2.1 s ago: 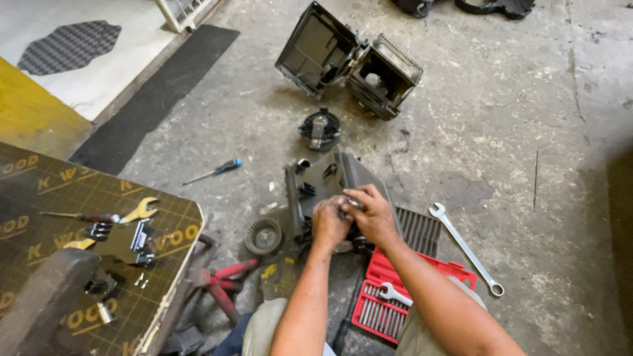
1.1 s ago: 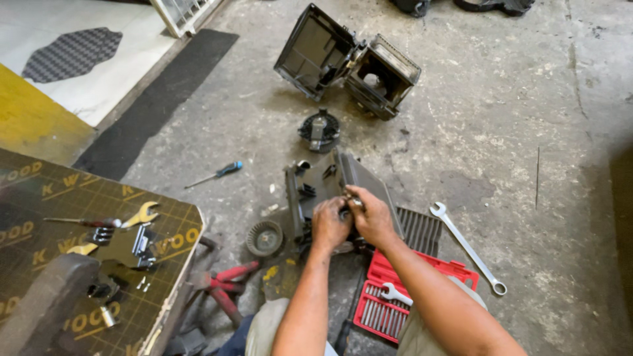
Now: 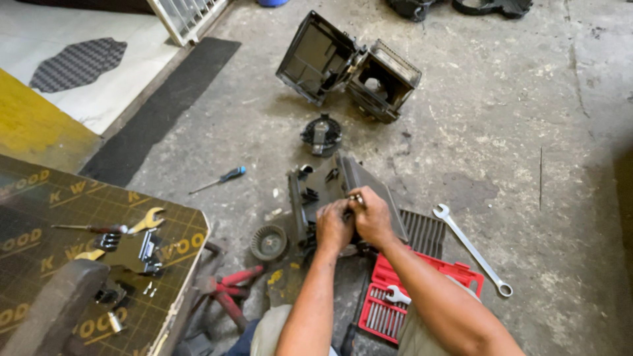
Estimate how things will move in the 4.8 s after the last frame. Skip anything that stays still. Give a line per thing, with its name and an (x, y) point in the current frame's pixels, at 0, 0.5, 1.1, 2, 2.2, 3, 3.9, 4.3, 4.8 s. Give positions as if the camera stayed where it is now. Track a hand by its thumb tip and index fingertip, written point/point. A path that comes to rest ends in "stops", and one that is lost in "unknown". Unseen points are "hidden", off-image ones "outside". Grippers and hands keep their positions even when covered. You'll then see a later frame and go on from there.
small silver wrench: (357, 200) (361, 197) (377, 186) (388, 311) (378, 311) (333, 294) (364, 340) (430, 256) (399, 240)
left hand: (354, 211)/(352, 203) (354, 212)/(353, 203) (361, 213)/(355, 209) (370, 312)/(367, 309) (347, 313)/(347, 314) (310, 309)/(311, 288) (337, 344)/(323, 346) (258, 286)/(251, 291) (237, 266)/(231, 245)
right hand: (351, 201)/(352, 194) (355, 200)/(356, 195) (368, 185)/(363, 185) (396, 310)/(393, 303) (383, 311)/(383, 301) (327, 302)/(336, 292) (355, 348)/(366, 338) (417, 261)/(418, 258) (400, 253)/(397, 246)

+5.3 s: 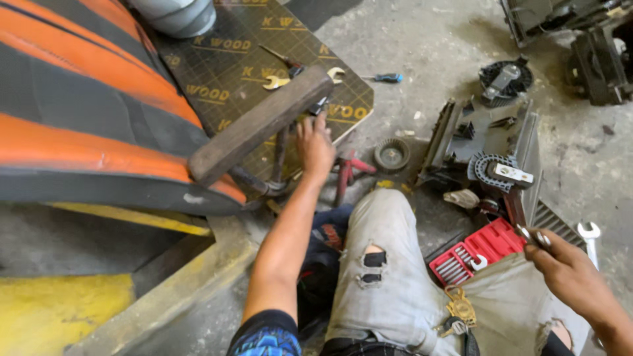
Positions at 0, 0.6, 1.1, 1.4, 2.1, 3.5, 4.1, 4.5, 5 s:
small silver wrench: (534, 236) (529, 172) (510, 179) (502, 183) (545, 273) hidden hidden hidden hidden
large silver open-end wrench: (480, 263) (480, 263) (480, 263) (480, 263) hidden (566, 204) (540, 182) (540, 177) (602, 203)
left hand: (334, 132)/(330, 118) (498, 203)/(506, 176) (496, 206)/(505, 182) (499, 202)/(498, 179) (491, 194)/(487, 183) (506, 190)/(507, 180) (518, 189)/(517, 179) (517, 190)/(515, 181) (500, 186)/(519, 176)
right hand: (528, 248)/(521, 240) (525, 174)/(534, 175) (520, 184)/(525, 181) (509, 192)/(511, 180) (528, 270)/(528, 273) (572, 257)/(585, 225) (543, 231)/(544, 201) (542, 232)/(544, 204) (575, 255)/(599, 238)

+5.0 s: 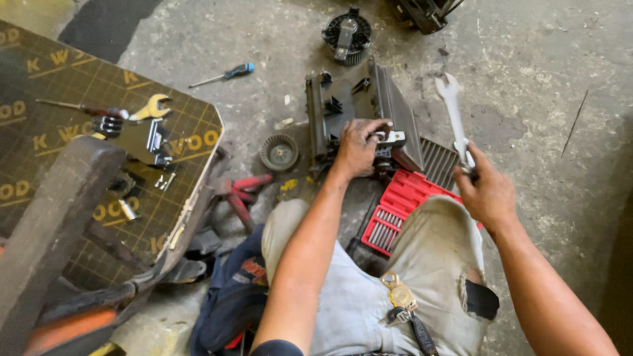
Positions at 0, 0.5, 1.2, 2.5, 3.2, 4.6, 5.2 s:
small silver wrench: hidden hidden (402, 133) (461, 141) hidden hidden hidden
large silver open-end wrench: (456, 121) (437, 164) (413, 221) hidden hidden hidden (407, 106)
left hand: (377, 138)/(388, 122) (396, 137)/(389, 126) (398, 131)/(392, 121) (375, 136)/(369, 132) (378, 135)/(373, 130) (391, 126)/(384, 120) (395, 121)/(386, 114)
right hand: (456, 173)/(466, 149) (461, 216)/(469, 217) (408, 140)/(406, 128) (447, 148)/(461, 151) (412, 227)/(415, 223) (462, 235)/(463, 238) (421, 119)/(426, 124)

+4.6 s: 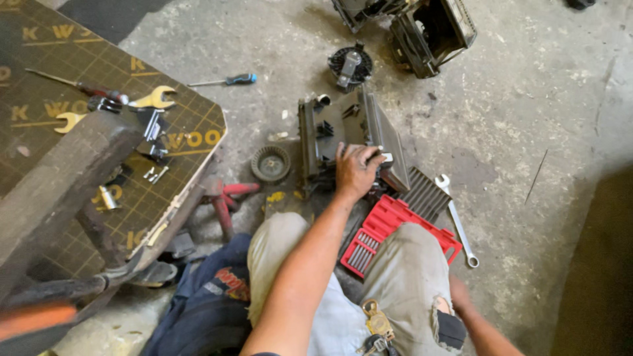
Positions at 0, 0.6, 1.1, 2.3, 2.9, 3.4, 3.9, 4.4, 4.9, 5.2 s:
small silver wrench: hidden hidden hidden (453, 206) (390, 157) (389, 156) (385, 153) (364, 147) (373, 151) (379, 154)
left hand: (384, 156)/(378, 150) (389, 152)/(382, 144) (395, 152)/(388, 145) (388, 158)/(382, 151) (386, 157)/(382, 149) (382, 161)/(382, 152) (379, 158)/(377, 152) (374, 155)/(363, 150) (375, 164)/(367, 144) (376, 156)/(375, 144)
right hand: (434, 269)/(435, 272) (414, 154)/(417, 159) (414, 150)/(419, 159) (445, 204)/(456, 203) (394, 165)/(394, 158) (384, 164)/(393, 155) (385, 158)/(392, 153) (348, 124)/(360, 104) (350, 166)/(339, 154) (400, 190)/(379, 180)

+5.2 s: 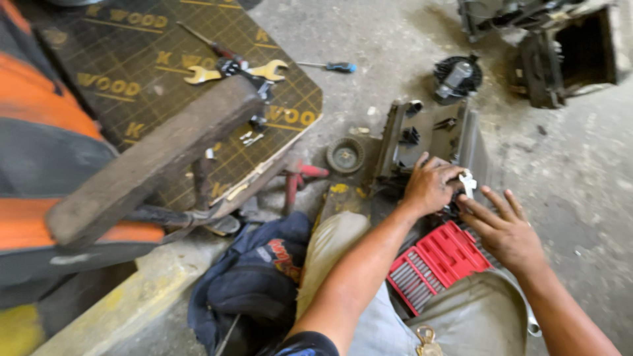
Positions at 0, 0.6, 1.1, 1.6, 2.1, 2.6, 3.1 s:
left hand: (464, 185)/(466, 171) (461, 185)/(454, 178) (460, 186)/(458, 175) (451, 184)/(453, 174) (453, 188)/(453, 181) (458, 186)/(460, 183) (449, 184)/(454, 175)
right hand: (481, 229)/(459, 212) (453, 193)/(477, 189) (460, 179)/(467, 174) (453, 182)/(461, 171) (455, 180)/(461, 173) (468, 179)/(472, 174) (460, 169)/(453, 169)

